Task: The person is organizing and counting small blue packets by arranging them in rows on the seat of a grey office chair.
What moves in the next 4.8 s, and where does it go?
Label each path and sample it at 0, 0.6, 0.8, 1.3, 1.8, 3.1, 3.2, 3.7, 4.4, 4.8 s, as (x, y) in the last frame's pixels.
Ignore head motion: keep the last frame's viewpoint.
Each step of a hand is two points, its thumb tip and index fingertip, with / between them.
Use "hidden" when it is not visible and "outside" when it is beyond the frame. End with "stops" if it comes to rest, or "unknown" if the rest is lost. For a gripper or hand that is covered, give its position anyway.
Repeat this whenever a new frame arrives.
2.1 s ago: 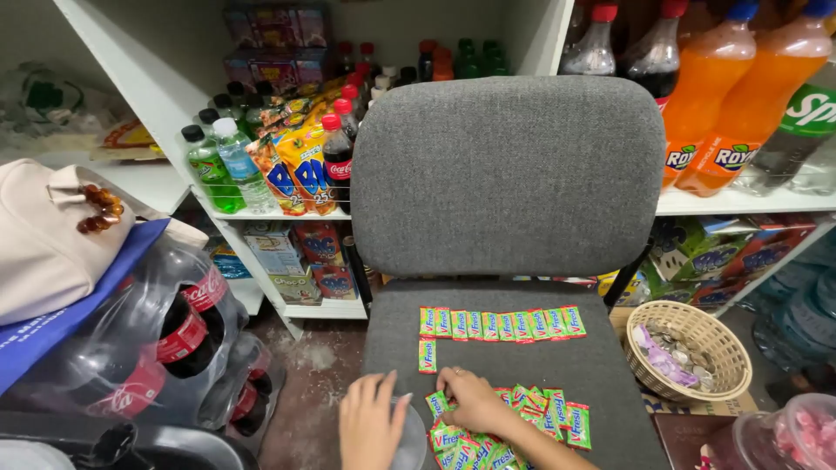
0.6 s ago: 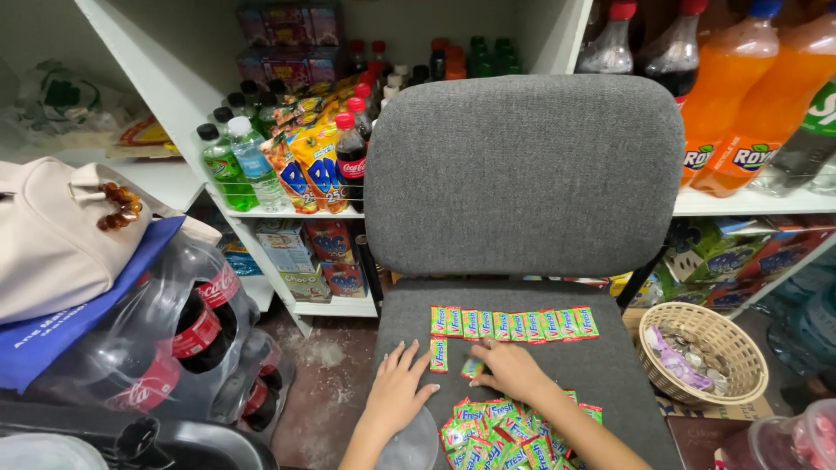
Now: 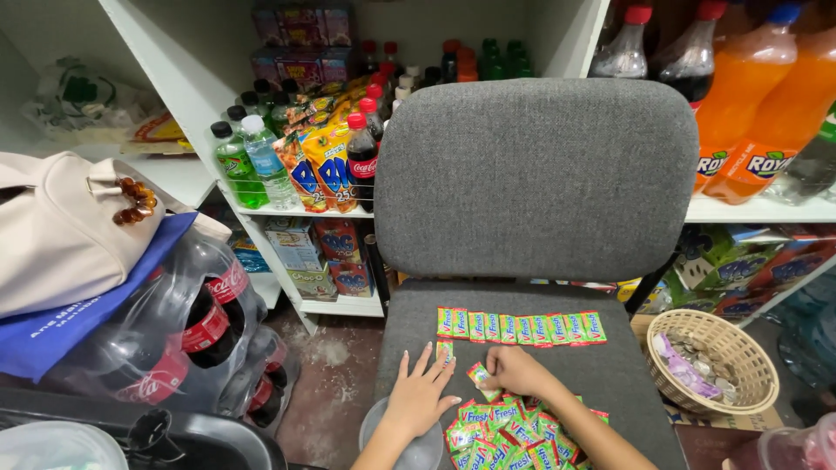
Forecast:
green V-Fresh candy packet: (483, 380) (463, 355) stops
green V-Fresh candy packet: hidden hidden hidden hidden (519, 420) (487, 362) (487, 348) (488, 366) (478, 357) (478, 356)
green V-Fresh candy packet: hidden hidden hidden (483, 422) (472, 408) (429, 383) (424, 381) (427, 380) (444, 382) (467, 360)
left hand: (460, 398)/(456, 360) (456, 399)/(450, 362) (458, 395)/(452, 362) (480, 431)/(475, 412) (478, 413)/(468, 409) (440, 369)/(438, 363) (436, 369)/(431, 360) (437, 368)/(429, 356) (442, 362)/(444, 346) (458, 348)/(449, 324)
right hand: (479, 385)/(494, 373) (460, 356)/(474, 352) (468, 349)/(481, 345) (520, 434)/(523, 410) (516, 433)/(533, 423) (489, 345)/(488, 353) (498, 341)/(498, 344) (491, 371)/(501, 388) (480, 353)/(494, 368) (466, 363)/(471, 366)

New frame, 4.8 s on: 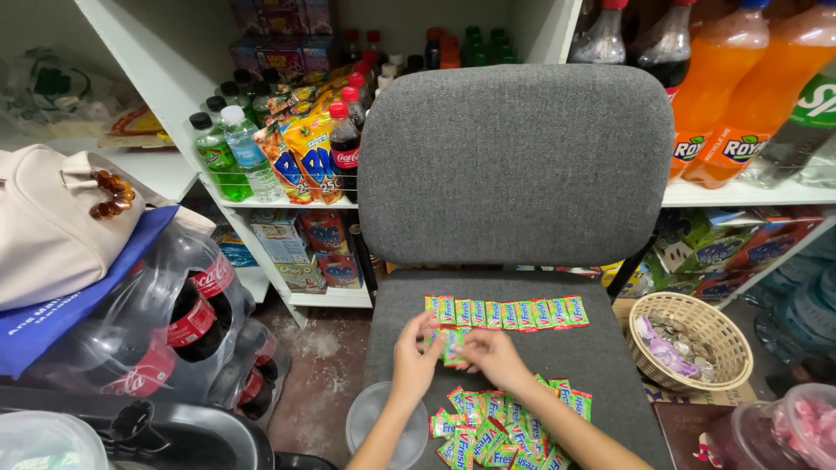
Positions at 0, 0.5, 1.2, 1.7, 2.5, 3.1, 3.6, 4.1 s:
green V-Fresh candy packet: (453, 346) (477, 342) (483, 351) (483, 348) (499, 339) (490, 339) (488, 343) (482, 341)
left hand: (443, 334)/(435, 311) (446, 362)/(449, 337) (446, 362)/(451, 341) (465, 367)/(466, 350) (493, 330)/(489, 339) (483, 330)/(467, 349) (484, 339)/(474, 358) (484, 352)/(475, 378)
right hand: (452, 349)/(458, 351) (478, 341)/(480, 344) (489, 345)/(492, 340) (479, 361)/(498, 358) (490, 348)/(500, 348) (499, 336)/(501, 345) (497, 330)/(505, 359) (486, 328)/(500, 345)

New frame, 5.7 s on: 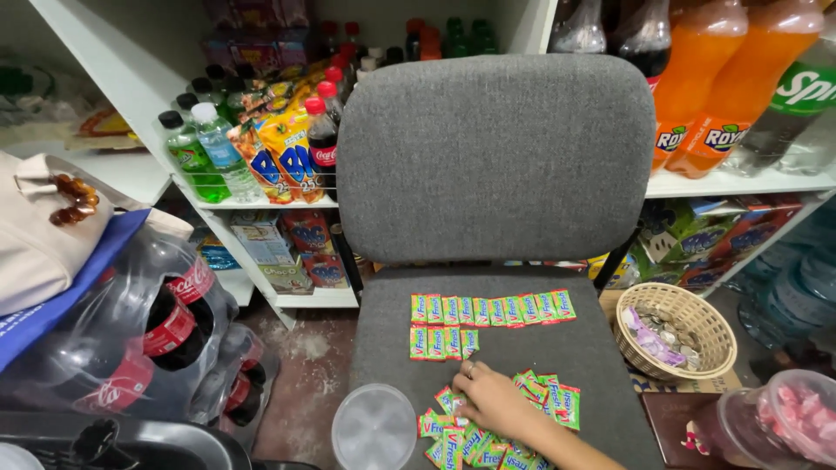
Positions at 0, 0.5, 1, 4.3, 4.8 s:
green V-Fresh candy packet: (460, 398) (493, 338) (496, 346) (485, 341) (485, 341)
green V-Fresh candy packet: hidden hidden hidden (503, 347) (516, 327)
right hand: (456, 412)/(459, 393) (497, 340)/(504, 339) (494, 343)/(499, 338) (516, 346)/(511, 330) (528, 326)/(530, 330)

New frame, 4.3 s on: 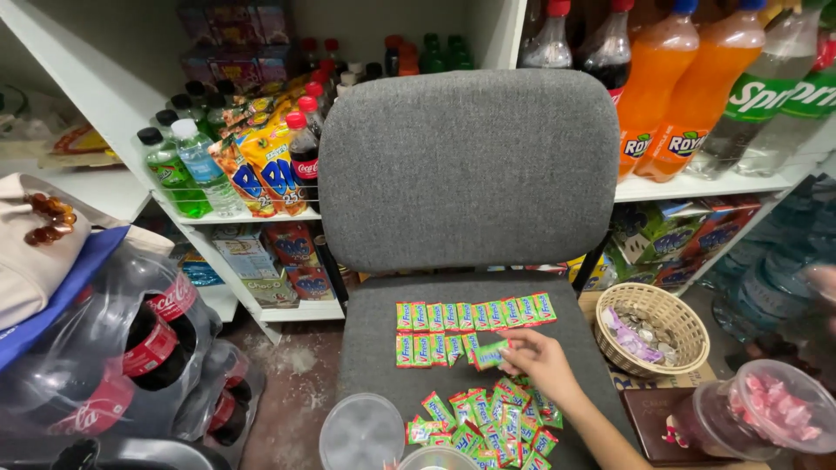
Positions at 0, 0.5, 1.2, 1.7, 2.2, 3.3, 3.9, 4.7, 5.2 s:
green V-Fresh candy packet: (491, 354) (504, 333) (497, 349) (508, 325) (504, 334) (490, 352) stops
green V-Fresh candy packet: (438, 410) (438, 410) (438, 410) (438, 410) (438, 410) (438, 410) (440, 415) (429, 391) (470, 364)
right hand: (503, 352)/(498, 336) (514, 332)/(516, 336) (509, 363)/(501, 357) (523, 330)/(522, 328) (506, 334)/(503, 326) (487, 332)/(487, 328) (492, 367)/(510, 358) (461, 397)/(463, 383) (477, 366)/(468, 355)

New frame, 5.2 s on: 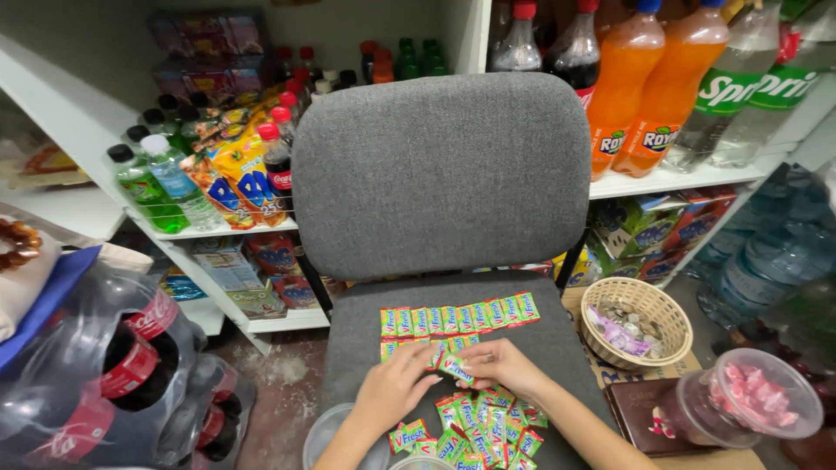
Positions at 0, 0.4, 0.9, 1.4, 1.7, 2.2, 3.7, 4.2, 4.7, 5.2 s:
green V-Fresh candy packet: (453, 366) (496, 338) (491, 348) stops
green V-Fresh candy packet: (408, 435) (412, 432) (407, 409) (428, 367) (452, 344) (512, 340) (505, 345) stops
green V-Fresh candy packet: hidden hidden (406, 437) (406, 437) (406, 437) (406, 437) (442, 369) (533, 333) (527, 339) (521, 346)
left hand: (435, 380)/(435, 354) (420, 444)/(403, 426) (415, 409)/(405, 406) (425, 351)/(427, 338) (449, 342)/(446, 330) (407, 446)/(411, 422) (435, 357)/(425, 360) (420, 423)/(418, 432) unknown
right hand: (462, 368)/(453, 357) (498, 335)/(497, 336) (478, 334)/(482, 336) (472, 328)/(477, 340) (456, 347)/(460, 354) (507, 333)/(515, 343) (448, 376)/(444, 372) (541, 327)/(539, 328) (514, 326)/(519, 332) (512, 328)/(512, 332)

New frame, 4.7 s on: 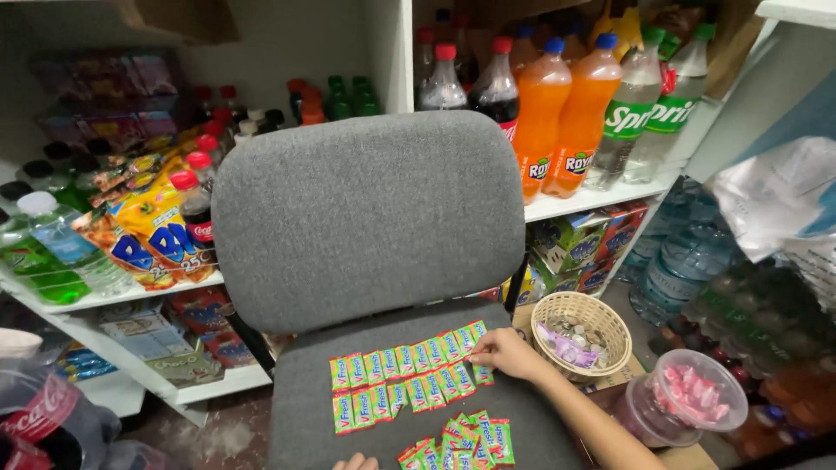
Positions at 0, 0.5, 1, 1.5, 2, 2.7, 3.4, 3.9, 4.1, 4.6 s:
green V-Fresh candy packet: hidden (390, 441) (425, 387) (511, 370) (493, 369) stops
green V-Fresh candy packet: hidden hidden hidden hidden hidden hidden hidden (464, 429) (463, 429) (450, 420)
right hand: (468, 357)/(474, 362) (466, 360)/(467, 364) (426, 386)/(429, 390) (494, 353)/(494, 357) (478, 359)/(483, 336) (494, 383)/(486, 365) (450, 450)/(447, 420) (469, 439)/(480, 444) (480, 425)/(486, 432) (462, 402)/(467, 410)

